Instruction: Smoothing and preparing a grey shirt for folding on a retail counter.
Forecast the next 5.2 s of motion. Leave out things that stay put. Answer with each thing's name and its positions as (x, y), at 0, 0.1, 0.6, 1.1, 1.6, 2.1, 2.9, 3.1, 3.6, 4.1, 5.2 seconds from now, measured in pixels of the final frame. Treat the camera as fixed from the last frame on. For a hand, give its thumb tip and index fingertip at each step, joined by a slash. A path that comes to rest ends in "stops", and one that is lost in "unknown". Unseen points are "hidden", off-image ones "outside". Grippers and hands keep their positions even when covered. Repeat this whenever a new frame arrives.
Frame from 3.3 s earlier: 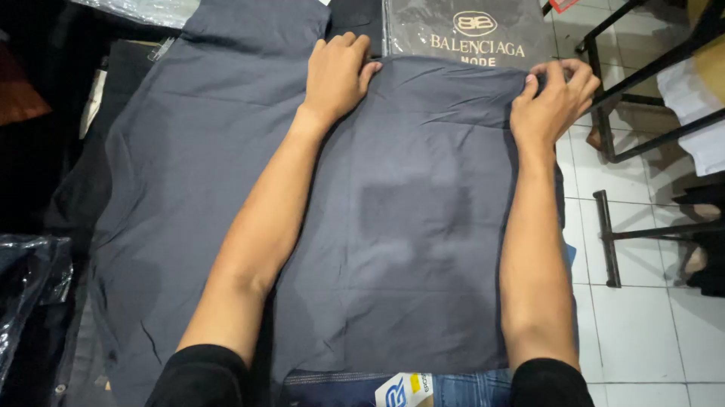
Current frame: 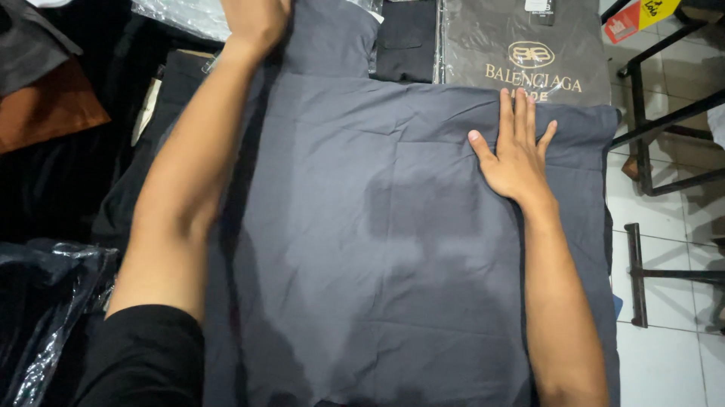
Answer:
grey T-shirt: hidden (371, 232) (361, 225) (361, 225) (361, 225) (361, 225) (361, 225) (361, 225) (361, 225) (361, 225) (341, 207)
right hand: (473, 134)/(505, 92) (474, 133)/(506, 93) (474, 133)/(508, 91) (474, 133)/(505, 92) (422, 165)/(447, 114) (467, 223)/(475, 175) (352, 304)/(340, 242) (273, 352)/(246, 285) (151, 326)/(122, 259) outside/(93, 392) (154, 396)/(129, 383)

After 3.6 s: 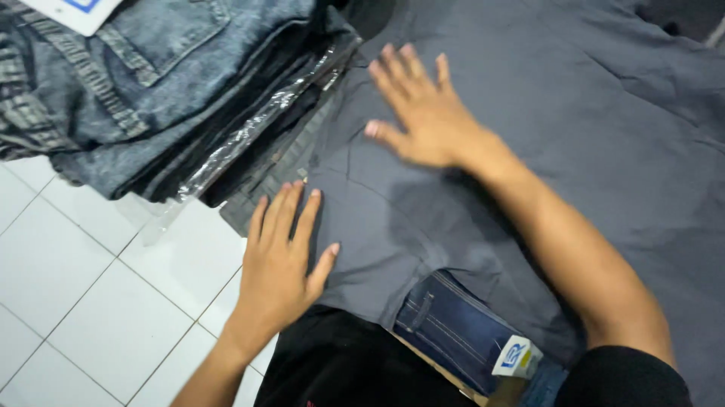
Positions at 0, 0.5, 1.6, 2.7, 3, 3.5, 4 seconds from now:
grey T-shirt: (566, 164) (566, 164) (561, 140) (565, 136) (566, 135) (556, 136) (556, 143)
left hand: (336, 245)/(316, 191) (305, 211)/(295, 179) (333, 138)/(320, 135) (340, 117)/(321, 107) (330, 108)/(322, 97) (319, 129)/(300, 114) (319, 128)/(302, 124)
right hand: (371, 133)/(379, 66) (345, 190)/(331, 150) (352, 186)/(337, 165) (342, 203)/(329, 171) (343, 205)/(329, 170) (352, 184)/(343, 121) (389, 55)/(392, 4)

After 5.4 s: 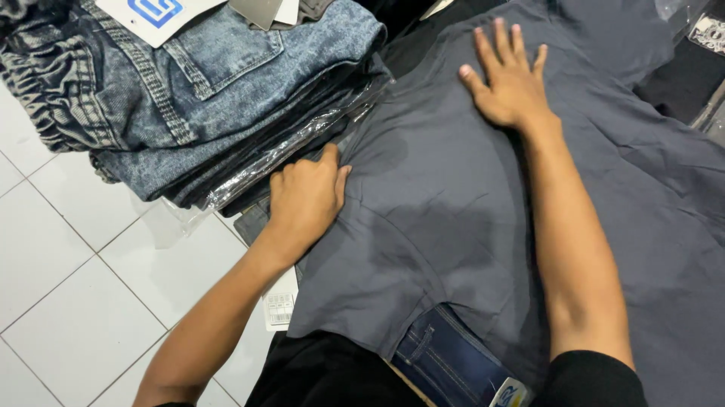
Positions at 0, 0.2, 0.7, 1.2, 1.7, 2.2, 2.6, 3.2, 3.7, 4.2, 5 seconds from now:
grey T-shirt: (566, 206) (568, 207) (566, 200) (563, 203) (558, 197) (543, 196) (543, 196) (560, 198) (575, 196) (577, 205) (569, 199)
left hand: (343, 168)/(325, 154) (344, 169)/(325, 157) (342, 166)/(325, 161) (345, 167)/(326, 163) (344, 167)/(323, 160) (341, 231)/(345, 182) (334, 344)/(356, 262) (336, 337)/(377, 312) (331, 354)/(352, 306) (355, 340)/(365, 290) (326, 359)/(313, 333)
right hand: (463, 71)/(478, 30) (451, 66)/(450, 34) (436, 62)/(426, 55) (439, 47)/(428, 41) (400, 116)/(423, 53) (340, 305)/(341, 226) (356, 405)/(328, 346) (462, 183)/(485, 129) (396, 383)/(384, 247) (394, 294)/(409, 288) (422, 394)/(422, 363)

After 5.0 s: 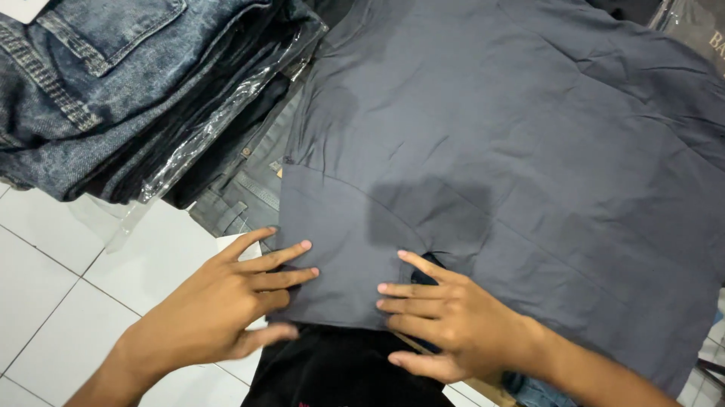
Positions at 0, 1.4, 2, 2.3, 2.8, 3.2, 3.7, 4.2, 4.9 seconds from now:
grey T-shirt: (521, 130) (508, 155) (518, 167) (516, 165) (512, 167) (520, 162) stops
left hand: (294, 337)/(279, 313) (489, 58)/outside (645, 158)/(684, 112) (682, 121)/(724, 94) (692, 103)/(702, 70) (722, 65)/outside (718, 127)/outside (701, 95)/outside (584, 74)/(601, 20)
right hand: (395, 354)/(391, 324) (687, 173)/outside (716, 185)/outside outside outside outside outside outside outside

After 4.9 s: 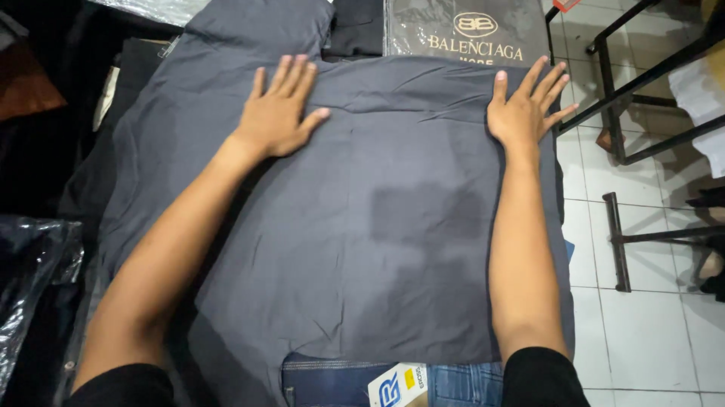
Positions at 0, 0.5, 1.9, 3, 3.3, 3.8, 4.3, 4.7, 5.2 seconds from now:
left hand: (325, 113)/(308, 67) (289, 125)/(279, 88) (394, 91)/(385, 55) (349, 58)/(329, 47) (352, 52)/(327, 41) (431, 114)/(446, 63) (454, 108)/(444, 51) (445, 109)/(435, 51) (285, 133)/(268, 87)
right hand: (503, 76)/(547, 60) (332, 179)/(326, 137) (507, 102)/(507, 66) (527, 61)/(547, 66) (419, 86)/(440, 48) (497, 65)/(540, 54) (490, 74)/(525, 56) (458, 84)/(474, 52) (398, 108)/(416, 67)

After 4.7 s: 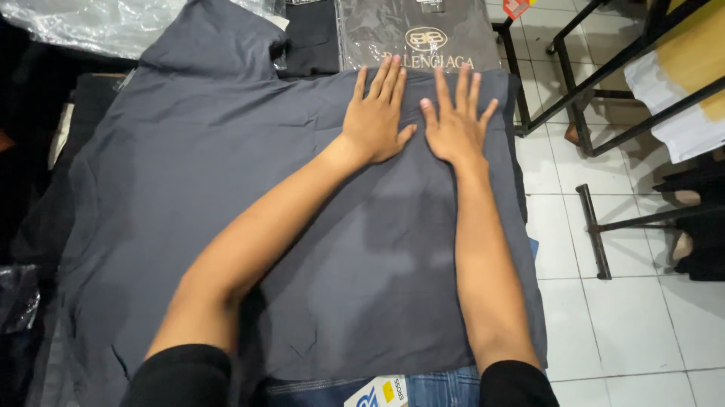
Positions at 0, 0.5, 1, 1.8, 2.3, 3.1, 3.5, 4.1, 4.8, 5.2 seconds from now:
grey T-shirt: (308, 224) (308, 224) (308, 224) (308, 224) (308, 224) (308, 224) (308, 224) (259, 233) stops
left hand: (414, 128)/(401, 71) (250, 159)/(230, 112) (212, 157)/(184, 111) (256, 223)/(243, 173) (233, 269)/(218, 216) outside/(3, 401) outside (70, 382)/(20, 356) (91, 360)/(8, 342) (116, 278)/(57, 252)
right hand: (426, 103)/(441, 70) (365, 130)/(381, 88) (404, 175)/(422, 138) (484, 190)/(520, 164) (457, 221)/(489, 186) (137, 398)/(86, 338) outside/(39, 386) (44, 274)/(26, 270) (168, 237)/(163, 188) (113, 234)/(86, 193)

